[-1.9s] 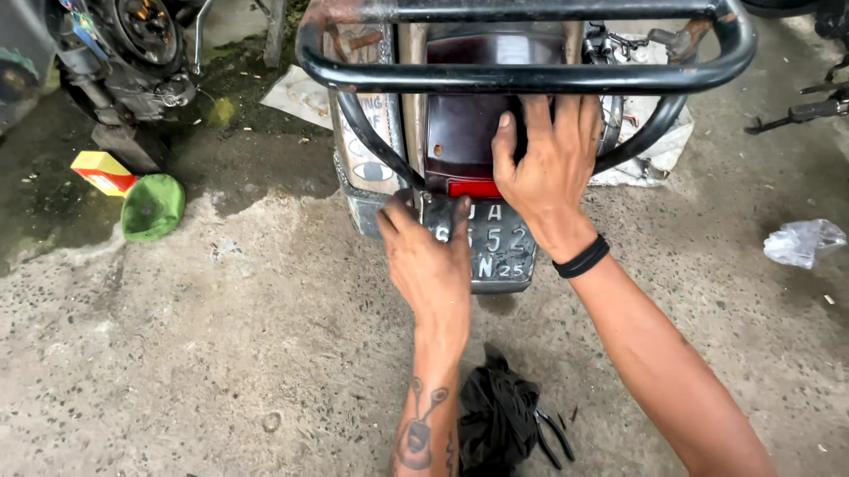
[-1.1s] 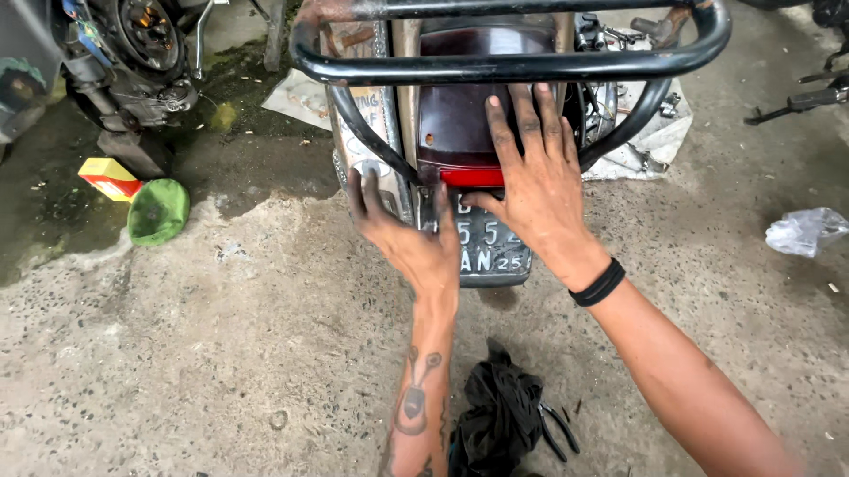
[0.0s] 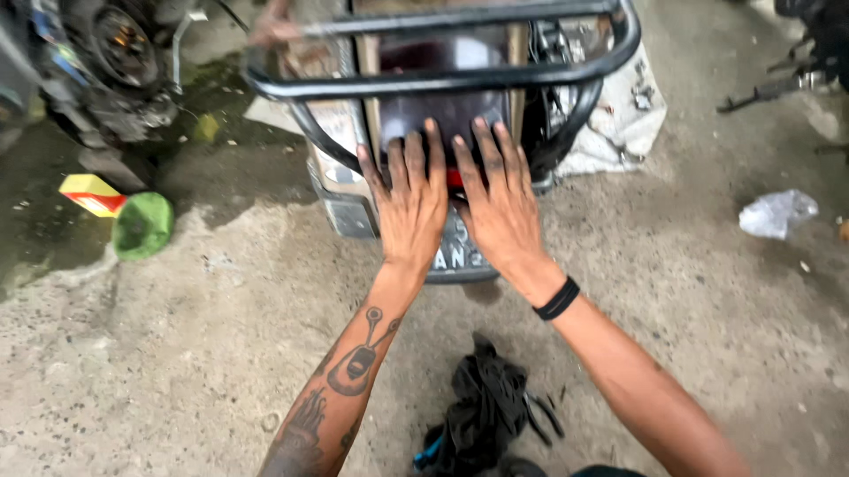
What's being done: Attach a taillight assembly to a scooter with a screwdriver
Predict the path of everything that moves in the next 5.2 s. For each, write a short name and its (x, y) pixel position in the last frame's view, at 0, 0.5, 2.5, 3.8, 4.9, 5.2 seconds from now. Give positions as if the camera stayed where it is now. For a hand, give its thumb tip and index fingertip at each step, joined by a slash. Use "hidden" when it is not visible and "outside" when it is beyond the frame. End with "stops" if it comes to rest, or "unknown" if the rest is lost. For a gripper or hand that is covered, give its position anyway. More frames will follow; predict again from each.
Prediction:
dark gray rag: (483, 408) (483, 408) (483, 408) (641, 409) (680, 411) (680, 411)
black-handled pliers: (541, 415) (551, 413) (517, 409) stops
blue and black screwdriver: (428, 452) (428, 452) (419, 422) (505, 419) (504, 454) (502, 445)
steel screwdriver shaft: hidden hidden (485, 418) (508, 388) (494, 394) (492, 377)
brass screw: (550, 398) (550, 398) (550, 398) (550, 398) (540, 402) (520, 389)
left hand: (431, 167)/(441, 123) (481, 226)/(465, 221) (495, 277)/(471, 265) (506, 413)/(501, 408) (514, 405)/(514, 412) (516, 389)/(513, 398)
right hand: (458, 200)/(463, 142) (544, 430)/(546, 423) (490, 406)/(490, 396) (580, 408)/(605, 400) (539, 417)/(551, 418) (520, 401)/(528, 405)

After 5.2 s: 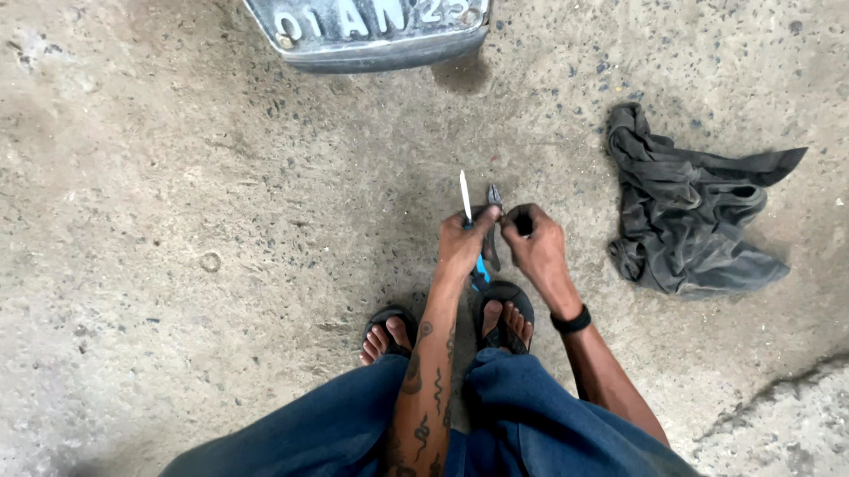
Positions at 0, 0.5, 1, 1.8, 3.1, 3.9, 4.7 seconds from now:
blue and black screwdriver: (476, 265) (454, 274) (451, 271) (446, 259) (386, 148) (490, 219) (430, 284)
steel screwdriver shaft: (466, 195) (430, 213) (430, 213) (416, 198) hidden (391, 6) (359, 108)
brass screw: (501, 216) hidden hidden hidden hidden hidden outside
left hand: (496, 210)/(492, 218) (459, 219)/(458, 222) (455, 219)/(456, 221) (450, 207)/(453, 214) unknown
right hand: (501, 220)/(510, 223) (495, 199)/(504, 192) (477, 196)/(489, 191) (451, 218)/(451, 207) (418, 119)/(450, 24) (462, 254)/(475, 130) (415, 230)/(395, 237)

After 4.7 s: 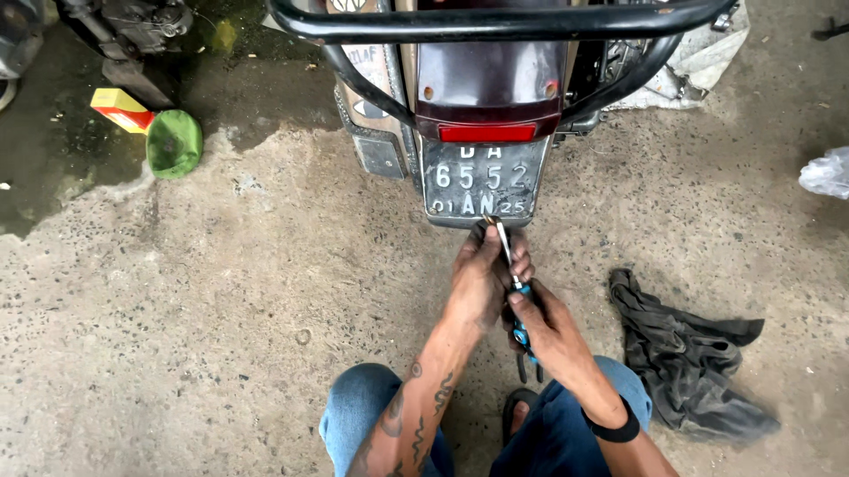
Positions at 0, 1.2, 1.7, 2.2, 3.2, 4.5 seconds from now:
blue and black screwdriver: (523, 318) (537, 270) (561, 271) (503, 287) (493, 334) (497, 302)
steel screwdriver shaft: (505, 249) (494, 251) (492, 225) (441, 245) (477, 251) (481, 252)
brass screw: (488, 220) (498, 229) hidden hidden (502, 218) (457, 169)
left hand: (496, 227)/(501, 233) (493, 238)/(491, 236) (447, 212)/(450, 206) (428, 208)/(435, 216) (490, 222)/(498, 227) (459, 177)/(463, 191)
right hand: (517, 297)/(504, 302) (503, 261)/(513, 249) (532, 242)/(535, 241) (473, 281)/(476, 278) (456, 325)/(473, 329) (484, 293)/(471, 285)

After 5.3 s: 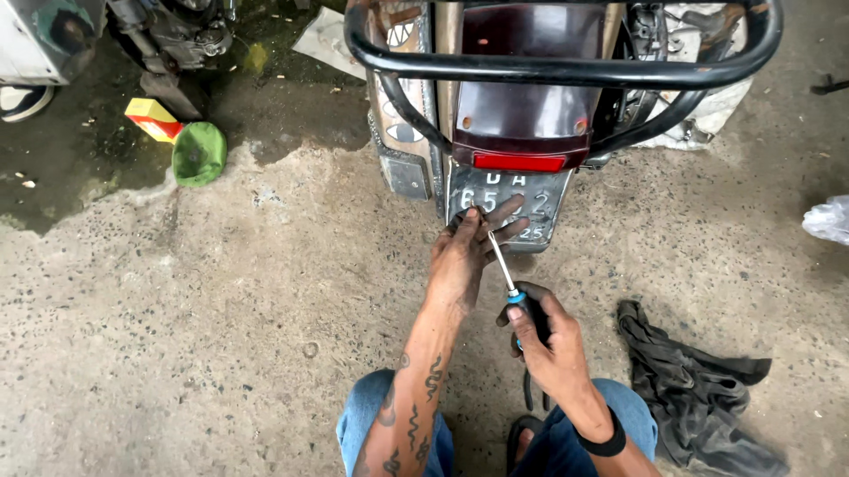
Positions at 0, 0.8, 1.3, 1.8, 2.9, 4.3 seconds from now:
blue and black screwdriver: (523, 321) (528, 321) (541, 319) (572, 302) (608, 215) (604, 230)
steel screwdriver shaft: (501, 261) (511, 258) (531, 251) (565, 230) (607, 169) (597, 165)
brass screw: (480, 212) (500, 202) (523, 202) (563, 171) (580, 126) (597, 134)
left hand: (475, 207)/(488, 227) (497, 206)/(510, 216) (520, 208)/(543, 212) (563, 179)/(588, 187) (579, 140)/(596, 141) (597, 160)/(617, 175)
right hand: (515, 310)/(511, 291) (520, 307)/(515, 293) (534, 311)/(538, 309) (562, 305)/(582, 266) (603, 220)/(602, 202) (612, 258)/(618, 259)

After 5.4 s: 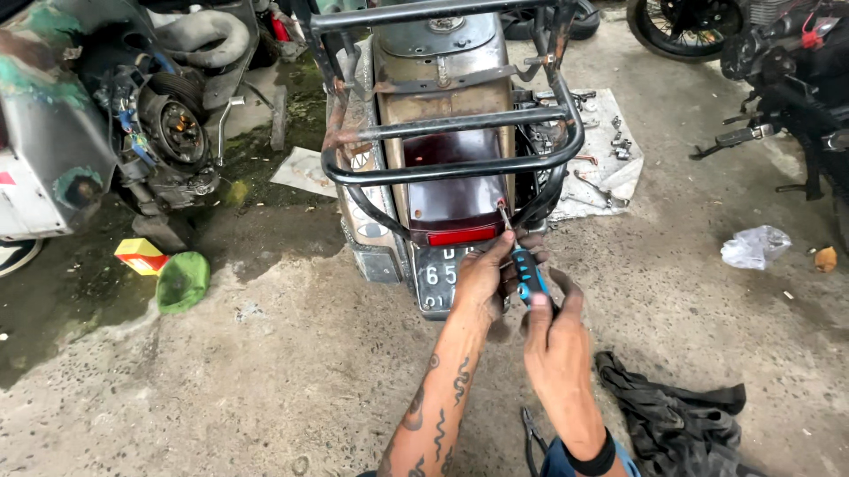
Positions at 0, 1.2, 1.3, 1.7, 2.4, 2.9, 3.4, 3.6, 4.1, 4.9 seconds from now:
blue and black screwdriver: (528, 273) (530, 284) (542, 276) (539, 279) (538, 282) (533, 279) (521, 287) (529, 284) (532, 280) (528, 292)
left hand: (513, 230)/(525, 234) (487, 241)/(485, 224) (480, 242)/(486, 223) (473, 245)/(485, 225) (492, 239)/(501, 238) (496, 236)/(502, 237) (505, 234)/(503, 231) (505, 235)/(503, 231) (498, 234)/(503, 233) (521, 240)/(531, 247)
right hand: (541, 298)/(549, 284) (521, 302)/(549, 294) (538, 293)/(558, 286) (543, 293)/(563, 276) (528, 300)/(550, 290) (521, 293)/(557, 277) (512, 302)/(540, 276) (520, 307)/(543, 287) (530, 294)/(550, 304) (515, 316)/(540, 297)

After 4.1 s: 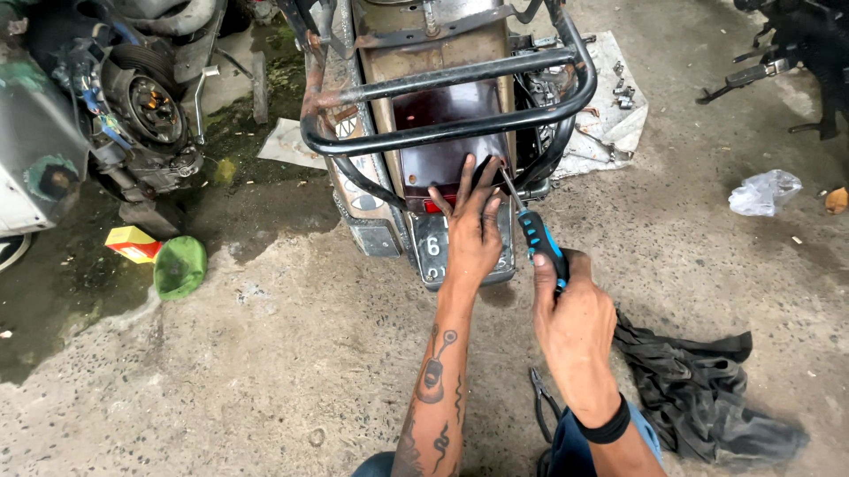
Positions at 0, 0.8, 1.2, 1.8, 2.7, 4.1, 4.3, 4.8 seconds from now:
brass screw: hidden (501, 201) (496, 200) (446, 213) (450, 213) hidden hidden hidden
left hand: (503, 198)/(508, 197) (528, 204)/(540, 211) (529, 207)/(535, 213) (478, 197)/(471, 227) (477, 192)/(471, 206) (486, 171)/(493, 167) (490, 164)/(499, 162) (496, 168)/(500, 157)
right hand: (541, 261)/(562, 271) (526, 286)/(551, 264) (537, 269)/(565, 240) (525, 272)/(551, 238) (531, 272)/(558, 243) (555, 238)/(511, 245) (553, 233)/(505, 247) (531, 238)/(499, 240)

